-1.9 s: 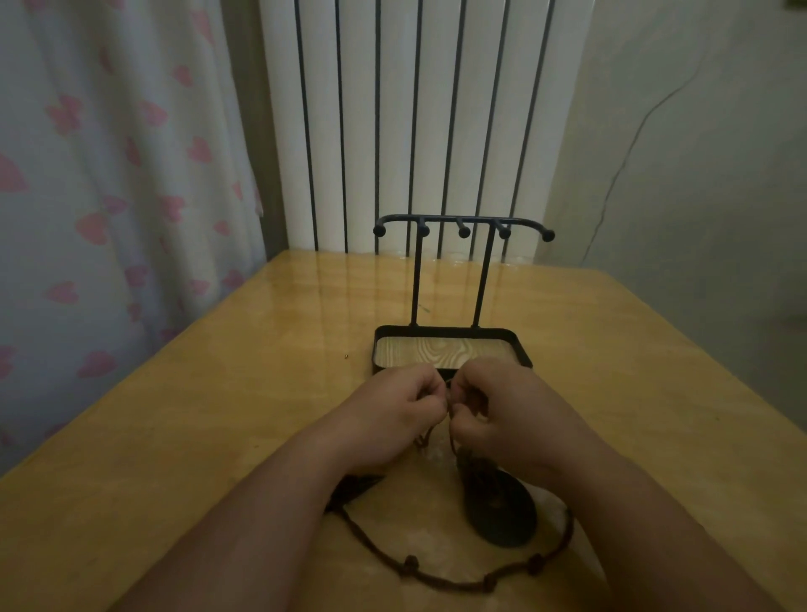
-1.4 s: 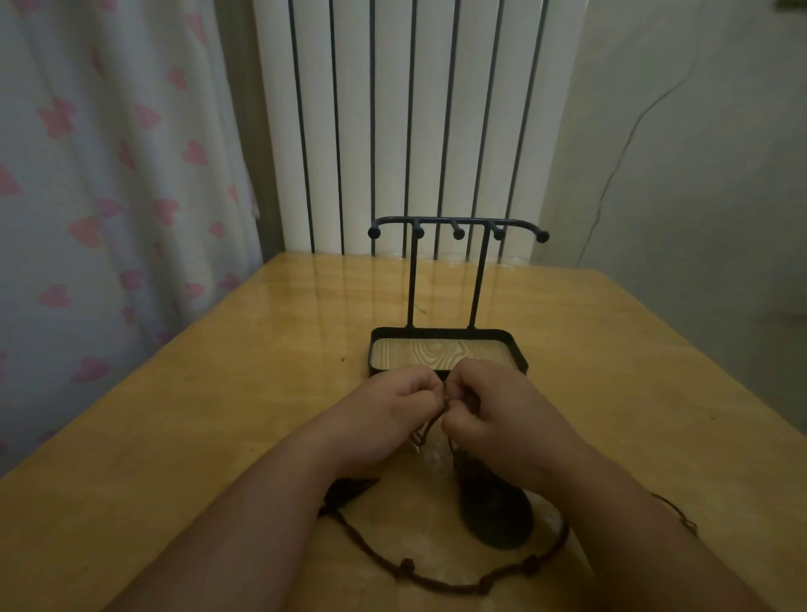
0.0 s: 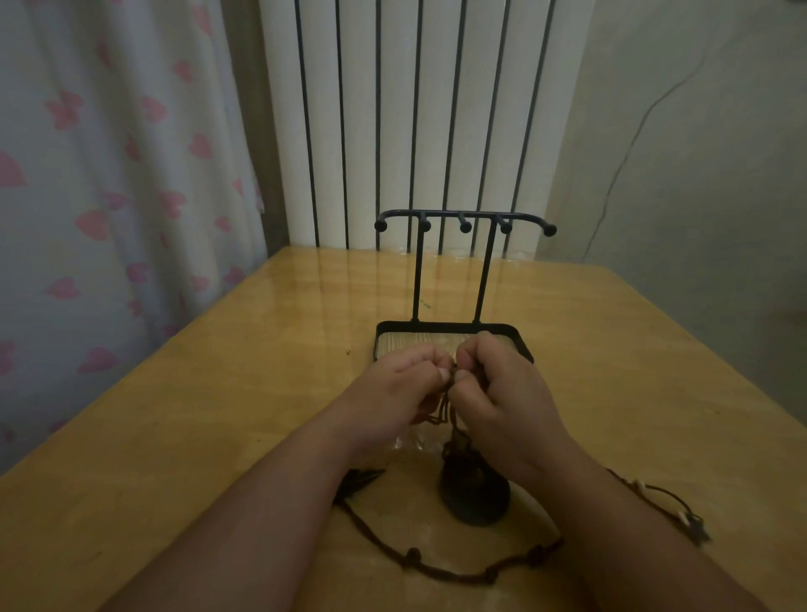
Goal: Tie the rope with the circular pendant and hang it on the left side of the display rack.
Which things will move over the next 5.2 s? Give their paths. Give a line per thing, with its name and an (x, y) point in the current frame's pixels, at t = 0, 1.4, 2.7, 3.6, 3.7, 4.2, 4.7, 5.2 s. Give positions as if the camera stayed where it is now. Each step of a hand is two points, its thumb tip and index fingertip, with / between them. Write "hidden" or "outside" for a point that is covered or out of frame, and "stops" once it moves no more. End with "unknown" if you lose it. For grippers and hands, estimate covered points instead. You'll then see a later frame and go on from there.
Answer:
brown cord necklace with dark circular pendant: (467, 464) (456, 454) (453, 452) (455, 450) (454, 450) (455, 450) (451, 442) (447, 433)
left hand: (446, 373)/(453, 389) (449, 377)/(453, 387) (440, 373)/(442, 384) (434, 365)/(439, 378) (436, 367)/(441, 379) (444, 365)/(446, 378) (431, 354)/(434, 372) (431, 349)/(439, 372)
right hand: (450, 374)/(453, 381) (444, 383)/(445, 383) (444, 377)/(440, 374) (448, 367)/(446, 371) (448, 375)/(447, 373) (444, 373)/(438, 369) (448, 370)/(446, 365) (457, 359)/(450, 361)

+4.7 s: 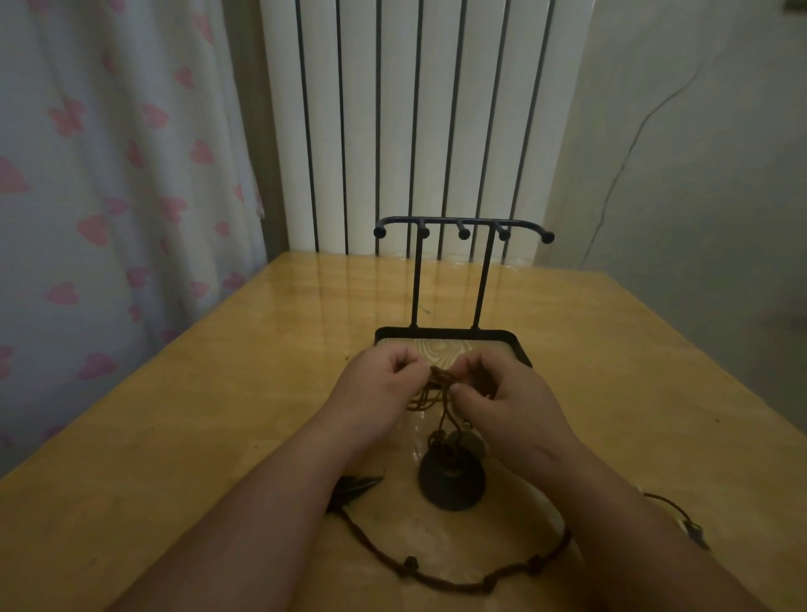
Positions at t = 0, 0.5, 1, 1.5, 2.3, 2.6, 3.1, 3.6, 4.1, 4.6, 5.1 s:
brown cord necklace with dark circular pendant: (449, 449) (445, 440) (446, 437) (445, 436) (429, 418) (425, 418) (428, 418) (428, 420) (430, 409) stops
left hand: (429, 361)/(432, 378) (430, 355)/(437, 378) (432, 356)/(439, 377) (423, 366)/(431, 385) (409, 353)/(421, 360) (415, 350)/(427, 364) (413, 349)/(429, 361) (415, 354)/(420, 363) (410, 372)/(414, 373) (416, 376)/(424, 384) (410, 368)/(421, 381)
right hand: (446, 377)/(445, 372) (455, 366)/(448, 368) (466, 368)/(458, 367) (473, 365)/(462, 379) (442, 363)/(444, 392) (438, 379)/(441, 387) (455, 368)/(450, 381) (447, 379)/(442, 388) (519, 359)/(503, 355) (485, 354)/(473, 378) (524, 338)/(528, 349)

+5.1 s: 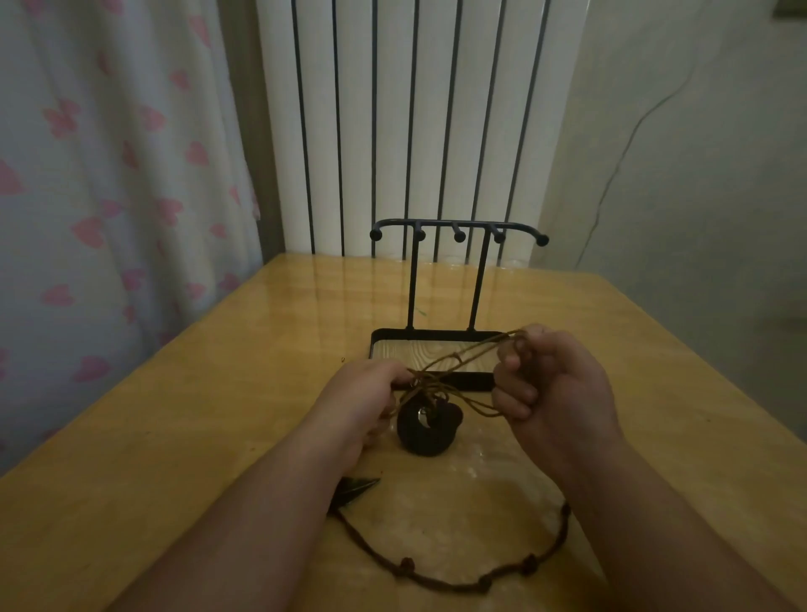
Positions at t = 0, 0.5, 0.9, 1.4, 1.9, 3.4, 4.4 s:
brown cord necklace with dark circular pendant: (431, 406) (431, 433) (438, 430) (440, 425) (426, 405) (414, 401) (491, 389)
left hand: (406, 369)/(417, 382) (417, 376)/(424, 390) (412, 374)/(423, 387) (410, 371)/(425, 384) (405, 368)/(421, 380) (391, 334)/(415, 350) (399, 330)/(402, 357)
right hand: (519, 340)/(524, 350) (470, 371)/(455, 350) (465, 372)/(458, 377) (452, 368)/(440, 364) (401, 420)/(430, 421) (512, 327)/(500, 348) (517, 334)/(493, 349)

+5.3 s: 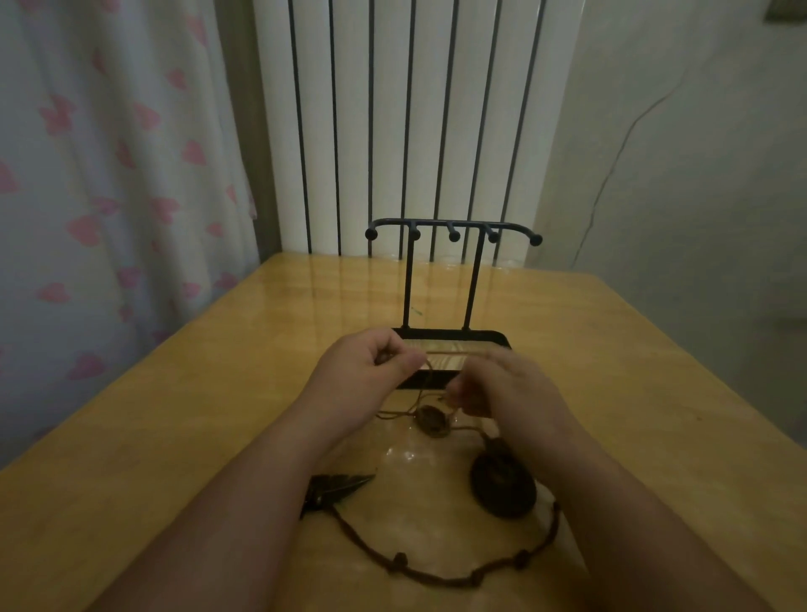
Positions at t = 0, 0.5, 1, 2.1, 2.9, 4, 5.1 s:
brown cord necklace with dark circular pendant: (467, 435) (465, 417) (446, 408) (493, 410) (491, 399) (474, 288) (485, 235)
left hand: (424, 348)/(418, 364) (396, 334)/(402, 353) (399, 342)/(406, 361) (341, 352)/(366, 334) (329, 330)/(326, 333) (323, 221)/(340, 216) (374, 207)/(383, 203)
right hand: (461, 357)/(450, 378) (470, 364)/(499, 333) (434, 372)/(434, 344) (598, 327)/(573, 325) (582, 316)/(554, 317) (578, 178)/(550, 180) (594, 96)/(566, 97)

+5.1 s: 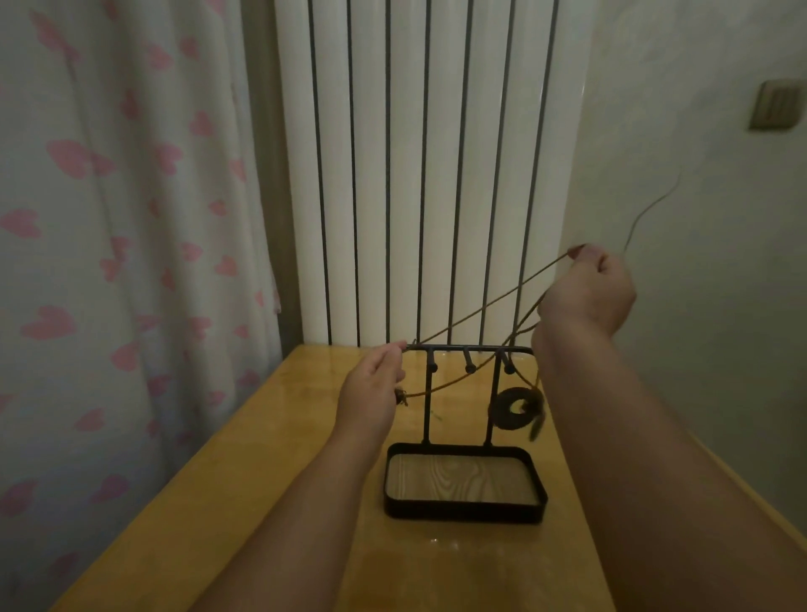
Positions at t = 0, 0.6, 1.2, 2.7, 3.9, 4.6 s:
brown cord necklace with dark circular pendant: (502, 372) (513, 352) (528, 355) (538, 410) (478, 379) (460, 400)
left hand: (394, 345)/(401, 335) (424, 365)/(405, 335) (420, 356)/(417, 325) (405, 360)/(395, 329) (402, 428)/(419, 423) (466, 418)/(477, 421)
right hand: (595, 248)/(569, 249) (593, 236)/(562, 238) (611, 253)/(585, 251) (599, 311)/(582, 310) (457, 406)/(449, 406) (505, 390)/(534, 362)

